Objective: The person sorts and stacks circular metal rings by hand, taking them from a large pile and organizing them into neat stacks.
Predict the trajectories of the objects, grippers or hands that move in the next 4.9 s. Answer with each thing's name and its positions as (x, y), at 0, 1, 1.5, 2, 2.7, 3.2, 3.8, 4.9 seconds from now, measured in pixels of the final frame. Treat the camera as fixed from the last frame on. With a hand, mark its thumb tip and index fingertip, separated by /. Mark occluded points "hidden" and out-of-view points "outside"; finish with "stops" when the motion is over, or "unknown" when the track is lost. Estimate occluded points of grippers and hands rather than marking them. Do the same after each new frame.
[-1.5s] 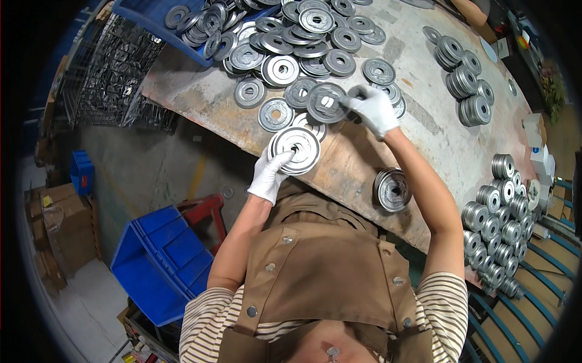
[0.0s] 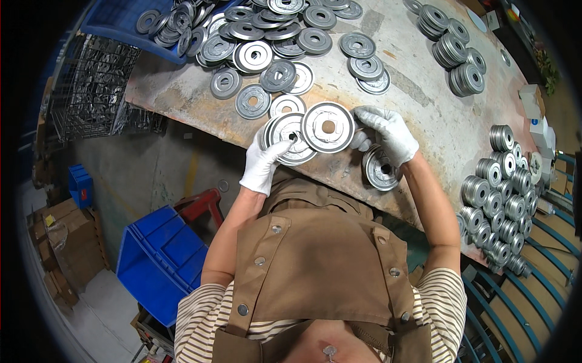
stack of metal rings: hidden (282, 142) (268, 137) (280, 134) (285, 132) (288, 131) (341, 96) (414, 71)
metal ring: (327, 127) (296, 144) (279, 137) (293, 136) hidden hidden hidden hidden
metal ring: (278, 75) (278, 75) (294, 71) (319, 114) (317, 123) (302, 131) hidden hidden
right hand: (359, 114)/(350, 116) (312, 121)/(312, 119) (317, 80)/(312, 69) (337, 118)/(341, 96) (352, 130)/(340, 109) (304, 126)/(313, 109) (348, 116)/(348, 64) (430, 70)/(419, 61)

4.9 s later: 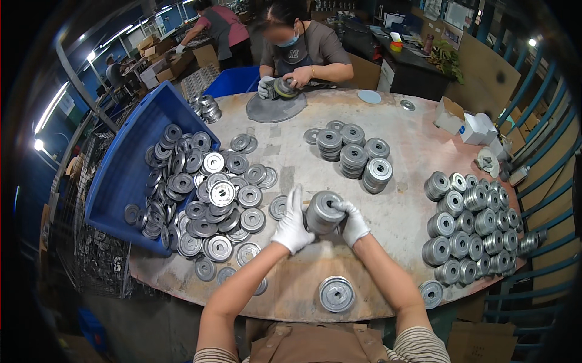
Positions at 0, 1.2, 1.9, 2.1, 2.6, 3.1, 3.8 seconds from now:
stack of metal rings: (325, 212) (329, 162) stops
stack of metal rings: (336, 294) (336, 294) (336, 294) (336, 294) (339, 299) (337, 288) (345, 308)
left hand: (318, 226)/(303, 187) (310, 202)/(292, 179) (299, 230)/(285, 209) (306, 279)/(299, 264) (341, 314)/(329, 278) (336, 291)/(332, 268) (333, 310)/(348, 300)
right hand: (336, 203)/(328, 198) (395, 183)/(397, 180) (397, 178)/(403, 174) (381, 221)/(384, 210) (347, 303)/(352, 271) (341, 295)/(349, 264) (355, 288)/(342, 278)

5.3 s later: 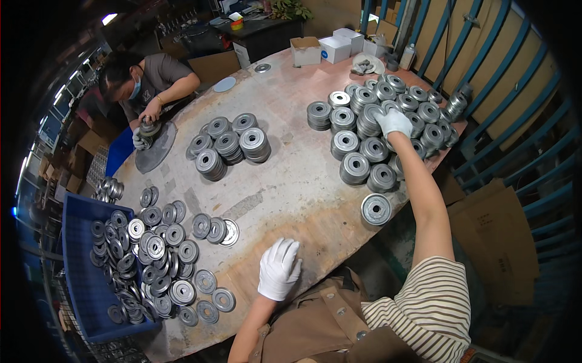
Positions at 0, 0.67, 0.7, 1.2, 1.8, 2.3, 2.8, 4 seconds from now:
few overlapping metal rings: (216, 230) (216, 230) (216, 230) (216, 230) (207, 270) stops
heap of loose metal rings: (129, 257) (129, 257) (129, 257) (129, 257) (129, 257) (127, 259) (125, 253) (155, 256)
left hand: (299, 261)/(297, 243) (288, 274)/(285, 259) (287, 275)/(284, 260) (260, 289)/(245, 278) (227, 286)/(200, 290) (112, 281)/(105, 287) (109, 272)/(112, 283) (151, 259)/(140, 258)
right hand: (375, 115)/(390, 116) (370, 134)/(378, 111) (369, 134)/(379, 111) (243, 225)/(234, 209) (219, 273)/(206, 260) (143, 254)/(133, 242) (113, 246)/(107, 222) (154, 248)/(154, 234)

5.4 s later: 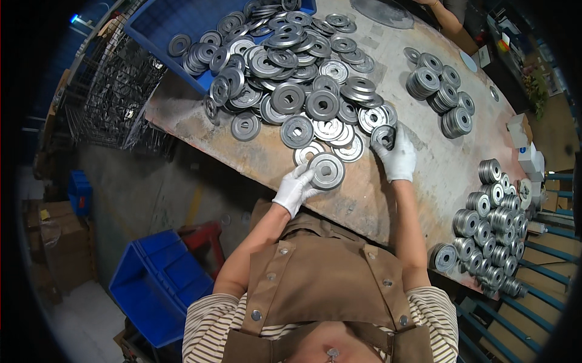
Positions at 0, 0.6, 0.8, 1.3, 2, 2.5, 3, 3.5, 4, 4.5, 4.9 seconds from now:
metal ring: (326, 172) (328, 179) (333, 175) (320, 172) (320, 181) (317, 184) stops
metal ring: (384, 138) (375, 173) (364, 168) (349, 173) (327, 175) (319, 181) stops
metal ring: (373, 118) (373, 118) (373, 118) (373, 118) (373, 118) (368, 125) (340, 173) (337, 174) stops
left hand: (313, 169)/(314, 162) (312, 184)/(314, 172) (319, 178)/(317, 167) (311, 177)/(317, 164) (319, 178)/(321, 169) (315, 182)/(316, 169) (316, 178)/(316, 168) (314, 178)/(314, 168) stops
right hand: (378, 143)/(399, 123) (377, 172)/(385, 174) (374, 171)/(375, 171) (363, 174)/(357, 177) (346, 179)/(347, 165) (374, 127)/(384, 121) (355, 173)/(355, 167) (363, 171)/(354, 168) (362, 173)/(355, 169) (357, 177)/(353, 170) (361, 174)/(354, 170)

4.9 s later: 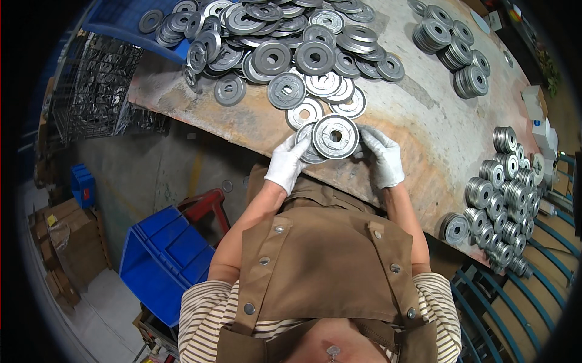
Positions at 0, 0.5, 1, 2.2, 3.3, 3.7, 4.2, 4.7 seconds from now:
metal ring: (336, 136) (334, 136) (308, 136) (312, 137) hidden hidden hidden hidden
metal ring: (315, 57) (315, 57) (315, 59) (367, 96) (321, 133) (317, 131) (313, 130) (310, 132)
metal ring: (390, 67) (390, 67) (390, 67) (390, 67) (387, 65) (354, 84) (338, 122) (335, 126)
left hand: (308, 137)/(310, 129) (310, 136)/(314, 128) (304, 136)/(305, 125) (308, 140)/(305, 127) (305, 133)/(310, 125) (300, 131)/(306, 124) (298, 130)/(305, 123) (294, 129)/(302, 122)
right hand: (366, 134)/(357, 129) (354, 137)/(351, 129) (322, 64)/(329, 46) (388, 88)/(383, 90) (379, 57)/(392, 50) (365, 90)/(375, 85) (358, 117)/(358, 115) (370, 114)/(355, 118)

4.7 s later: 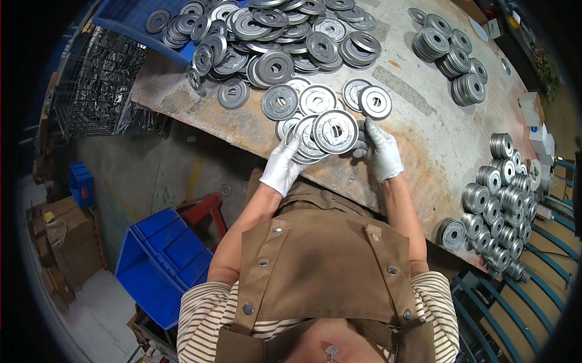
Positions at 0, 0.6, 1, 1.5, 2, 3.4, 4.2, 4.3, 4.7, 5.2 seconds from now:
metal ring: (336, 132) (318, 142) (311, 145) (310, 143) (308, 143) hidden hidden hidden hidden hidden
metal ring: (375, 102) (375, 102) (378, 93) (339, 130) (336, 131) (305, 144) hidden hidden hidden hidden
metal ring: (357, 94) (357, 94) (357, 94) (357, 94) (357, 94) (299, 131) (302, 140) (303, 140) (301, 141) hidden
metal ring: (317, 102) (317, 102) (317, 102) (317, 102) (317, 102) (319, 101) (333, 129) (333, 129) (333, 129) (301, 146)
left hand: (295, 134)/(303, 127) (303, 139)/(308, 131) (308, 146)/(310, 136) (307, 142)/(309, 134) (304, 142)/(307, 133) (302, 143)/(300, 130) (296, 138)/(294, 127) (296, 138)/(292, 127) (294, 137)/(292, 126) (294, 144)/(293, 130)
right hand: (369, 120)/(355, 124) (341, 138)/(341, 132) (373, 107)/(383, 93) (361, 126)/(354, 123) (368, 121)/(350, 128) (320, 100)/(340, 90) (355, 120)/(349, 119) (358, 121)/(350, 119) (352, 126)/(351, 119) (335, 124)/(331, 103)

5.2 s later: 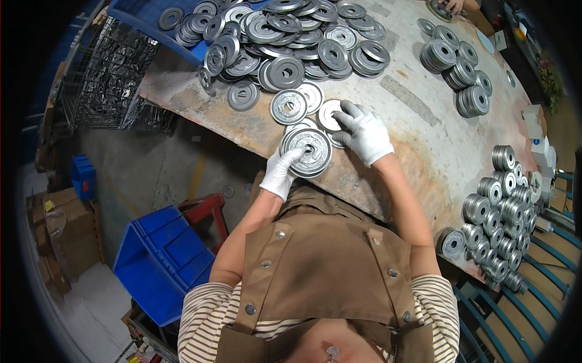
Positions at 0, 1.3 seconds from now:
metal ring: (335, 115) (339, 137)
right hand: (341, 131)/(339, 110) (369, 127)/(355, 132)

